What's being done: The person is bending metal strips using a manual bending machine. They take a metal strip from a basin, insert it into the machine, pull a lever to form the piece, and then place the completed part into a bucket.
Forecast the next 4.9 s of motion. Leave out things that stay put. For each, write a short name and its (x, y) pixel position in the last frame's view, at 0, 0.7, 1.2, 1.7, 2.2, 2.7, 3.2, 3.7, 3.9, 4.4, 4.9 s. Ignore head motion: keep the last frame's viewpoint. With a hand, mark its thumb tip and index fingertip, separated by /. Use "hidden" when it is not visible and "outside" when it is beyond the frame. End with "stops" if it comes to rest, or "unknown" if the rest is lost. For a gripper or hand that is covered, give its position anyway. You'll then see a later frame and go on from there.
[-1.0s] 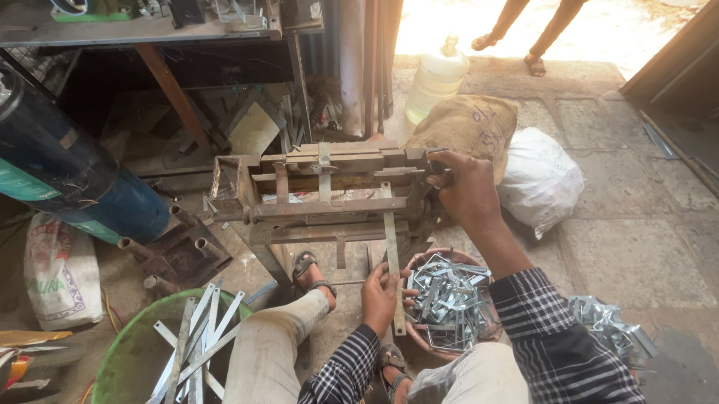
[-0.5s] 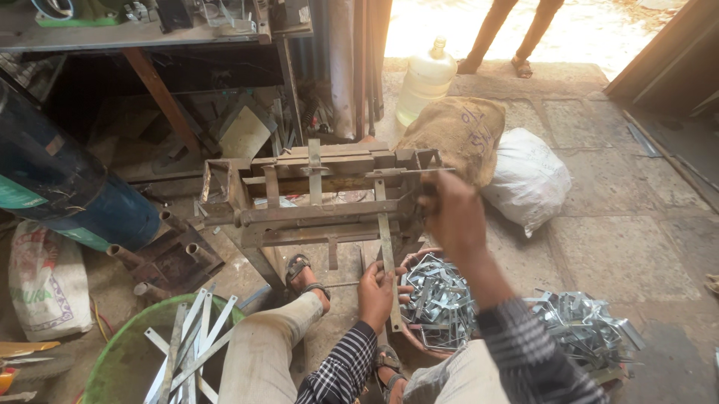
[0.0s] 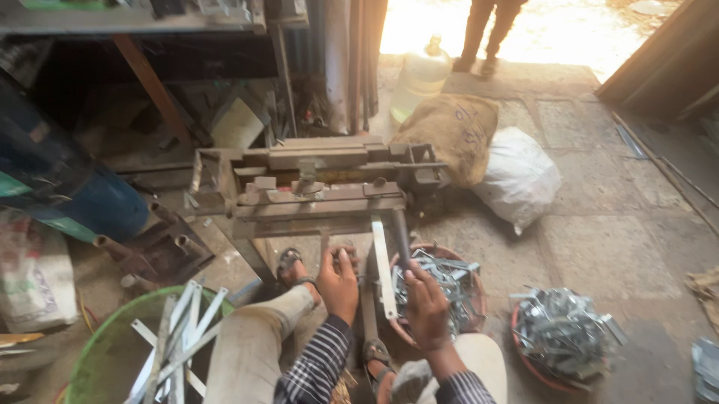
flat metal strip with end holes: (383, 269) (385, 208) (379, 267) (371, 239) (371, 233) (374, 247) (377, 224) (401, 190) (389, 219) (429, 282) hidden
dark steel bending machine lever: (402, 241) (412, 188) (407, 184) (403, 184) (405, 196) (397, 235) (407, 209) (412, 167) (405, 170) stops
left hand: (344, 254)/(349, 252) (383, 224)/(376, 209) (386, 294)/(383, 289) (378, 252)/(381, 249) (378, 244)/(380, 242) (347, 254)/(350, 254) (357, 241)/(356, 228) (372, 220)/(374, 214) (372, 252)/(372, 249) (425, 303)/(420, 296) (349, 323)/(342, 312)
right hand: (409, 283)/(407, 273) (412, 172)/(409, 147) (406, 168)/(410, 145) (407, 170)/(410, 146) (408, 187)/(408, 171) (405, 276)/(403, 266) (418, 210)/(416, 191) (413, 164)/(407, 149) stops

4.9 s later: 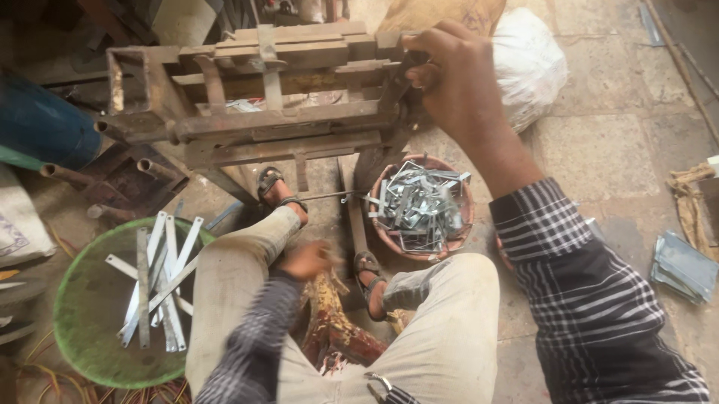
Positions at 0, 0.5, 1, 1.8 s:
dark steel bending machine lever: (400, 81) (405, 84) (424, 84) (414, 81)
left hand: (339, 257)/(332, 244) (193, 276)/(171, 278) (207, 288)/(194, 294) (167, 314)/(164, 318)
right hand: (412, 66)/(406, 42) (434, 72)/(422, 52) (456, 74)/(442, 53) (439, 69)/(434, 45)

